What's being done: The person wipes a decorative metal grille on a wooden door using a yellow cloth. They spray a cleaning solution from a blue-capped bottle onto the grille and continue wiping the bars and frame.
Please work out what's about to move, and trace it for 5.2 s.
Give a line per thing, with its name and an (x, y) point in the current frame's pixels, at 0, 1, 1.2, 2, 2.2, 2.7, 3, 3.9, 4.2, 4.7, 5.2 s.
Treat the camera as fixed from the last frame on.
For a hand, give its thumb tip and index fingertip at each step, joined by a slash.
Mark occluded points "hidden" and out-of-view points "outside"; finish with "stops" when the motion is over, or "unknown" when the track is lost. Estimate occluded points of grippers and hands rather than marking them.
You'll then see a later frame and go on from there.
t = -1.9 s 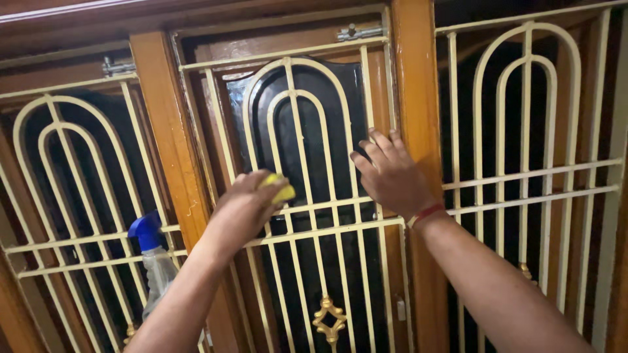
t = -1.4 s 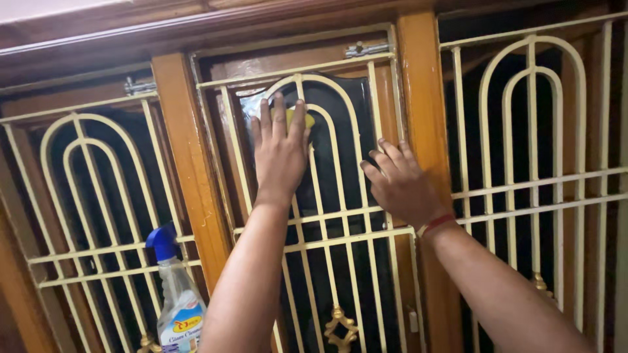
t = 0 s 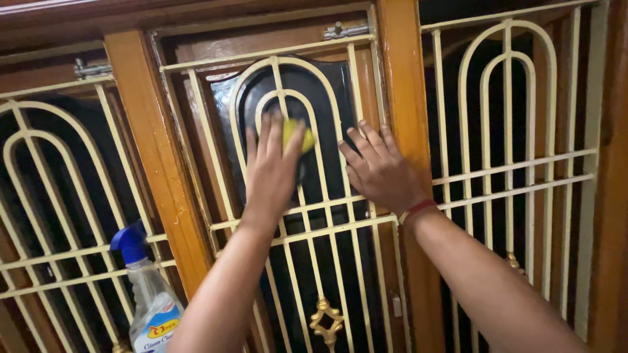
yellow cleaning cloth: (295, 136) (304, 122) (314, 187) (311, 156) (321, 179) (314, 107) (318, 174) (266, 207) (281, 208) (327, 198) (274, 218)
left hand: (291, 151)/(301, 121) (323, 142)/(313, 111) (319, 204)/(324, 177) (334, 177)/(332, 145) (337, 200)/(335, 170) (323, 122)/(326, 87) (329, 197)/(337, 166) (263, 227)/(268, 199) (278, 216)/(288, 196) (317, 215)/(337, 190) (277, 227)/(283, 209)
right hand: (346, 169)/(342, 143) (347, 181)/(349, 150) (348, 182)/(349, 153) (351, 179)/(353, 153) (352, 179)/(353, 153) (354, 182)/(355, 155) (356, 181)/(355, 156) (358, 183)/(356, 158) (357, 184)/(357, 158) (354, 191)/(359, 161) (351, 192)/(354, 163)

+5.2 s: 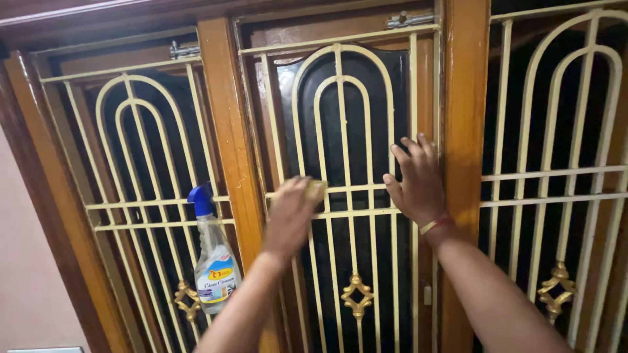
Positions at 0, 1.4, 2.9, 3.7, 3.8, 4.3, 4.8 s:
yellow cleaning cloth: (311, 190) (342, 198) (371, 213) (397, 212) (361, 214) (318, 222) (352, 219)
left hand: (313, 199)/(320, 184) (309, 192)/(307, 162) stops
right hand: (387, 175)/(394, 147) (353, 200)/(339, 205) (366, 219)/(358, 205) (401, 218)/(391, 206) (367, 220)/(360, 206) (319, 232)/(311, 218) (348, 221)/(352, 206)

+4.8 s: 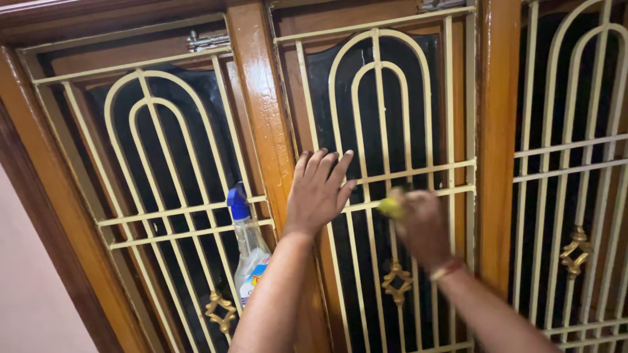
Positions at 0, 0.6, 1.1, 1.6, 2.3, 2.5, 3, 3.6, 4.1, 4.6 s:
yellow cleaning cloth: (392, 206) (375, 208) (403, 204) (391, 209) (363, 211) (405, 210) (449, 118) (464, 154) (430, 150) (424, 80)
left hand: (354, 180)/(347, 150) (353, 181)/(347, 150) (356, 181)/(348, 151) (354, 183)/(346, 151) (361, 185)/(354, 155) (361, 189)/(352, 159) (363, 191)/(353, 159) unknown
right hand: (387, 208)/(391, 193) (373, 207)/(372, 199) (392, 200)/(389, 199) (383, 214)/(390, 198) (365, 219)/(359, 207) (404, 213)/(400, 200) (448, 121)/(449, 106) (456, 149)/(453, 136) (432, 158)/(421, 142) (419, 87)/(427, 79)

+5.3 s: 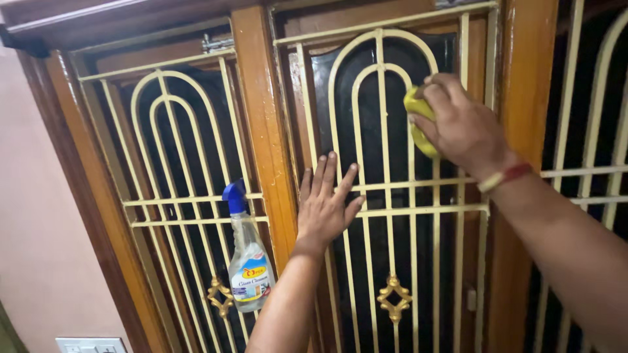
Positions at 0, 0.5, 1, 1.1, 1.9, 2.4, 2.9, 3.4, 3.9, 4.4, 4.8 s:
yellow cleaning cloth: (421, 120) (410, 177) (387, 114) (383, 125) (384, 103) (392, 182) (380, 164) (411, 83) (412, 163) (422, 163) (435, 184)
right hand: (406, 117)/(421, 93) (410, 182)/(398, 167) (377, 127)/(378, 107) (380, 136)/(376, 117) (380, 121)/(380, 104) (398, 193)/(390, 173) (382, 164)/(369, 149) (400, 92)/(410, 80) (420, 168)/(403, 153) (416, 177)/(417, 157) (434, 186)/(430, 169)

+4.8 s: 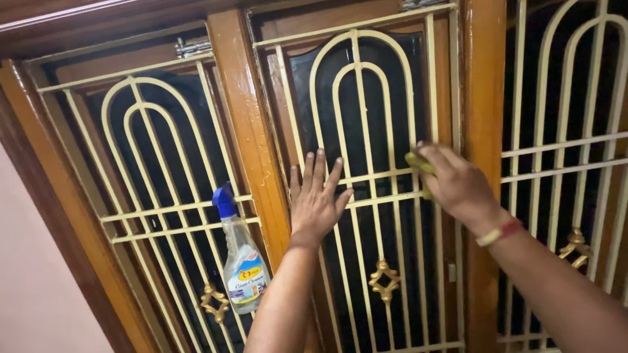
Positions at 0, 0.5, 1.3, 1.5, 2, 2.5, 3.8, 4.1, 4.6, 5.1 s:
yellow cleaning cloth: (422, 169) (402, 199) (332, 173) (330, 177) (314, 159) (329, 184) (296, 191) (366, 176) (323, 196) (349, 193)
left hand: (353, 192)/(340, 160) (371, 202)/(353, 174) (337, 176)/(319, 153) (327, 188)/(321, 156) (314, 173)/(314, 149) (328, 195)/(324, 177) (300, 212)/(312, 190) (392, 195)/(389, 170) (331, 203)/(322, 184) (365, 202)/(349, 175)
right hand: (421, 171)/(416, 156) (401, 196)/(397, 177) (402, 164)/(404, 142) (407, 169)/(406, 143) (413, 184)/(411, 149) (410, 181)/(410, 147) (412, 173)/(414, 148) (410, 172)/(412, 148) (415, 172)/(418, 148) (417, 170)/(420, 148)

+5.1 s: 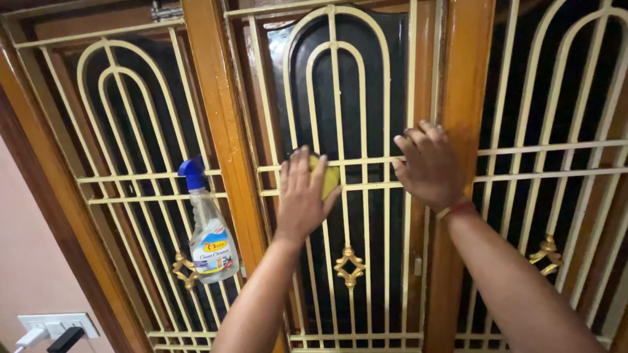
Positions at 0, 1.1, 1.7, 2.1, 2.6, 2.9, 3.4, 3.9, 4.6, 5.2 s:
yellow cleaning cloth: (323, 176) (313, 183) (368, 179) (288, 187) (345, 180) (312, 184) (291, 225) (309, 216) (315, 308) (332, 236)
left hand: (339, 187)/(323, 157) (307, 190)/(318, 172) (366, 187)/(373, 172) (286, 189)/(280, 175) (350, 190)/(360, 172) (306, 199)/(318, 181) (299, 243)/(304, 219) (300, 238)/(314, 208) (324, 331)/(334, 314) (322, 225)/(315, 196)
right hand: (395, 158)/(398, 135) (391, 164)/(396, 138) (394, 160)/(394, 138) (395, 162)/(397, 143) (396, 167)/(396, 147) (402, 183)/(402, 162) (386, 215)/(390, 186) (381, 235)/(380, 213) (373, 264)/(373, 240) (323, 256)/(325, 215)

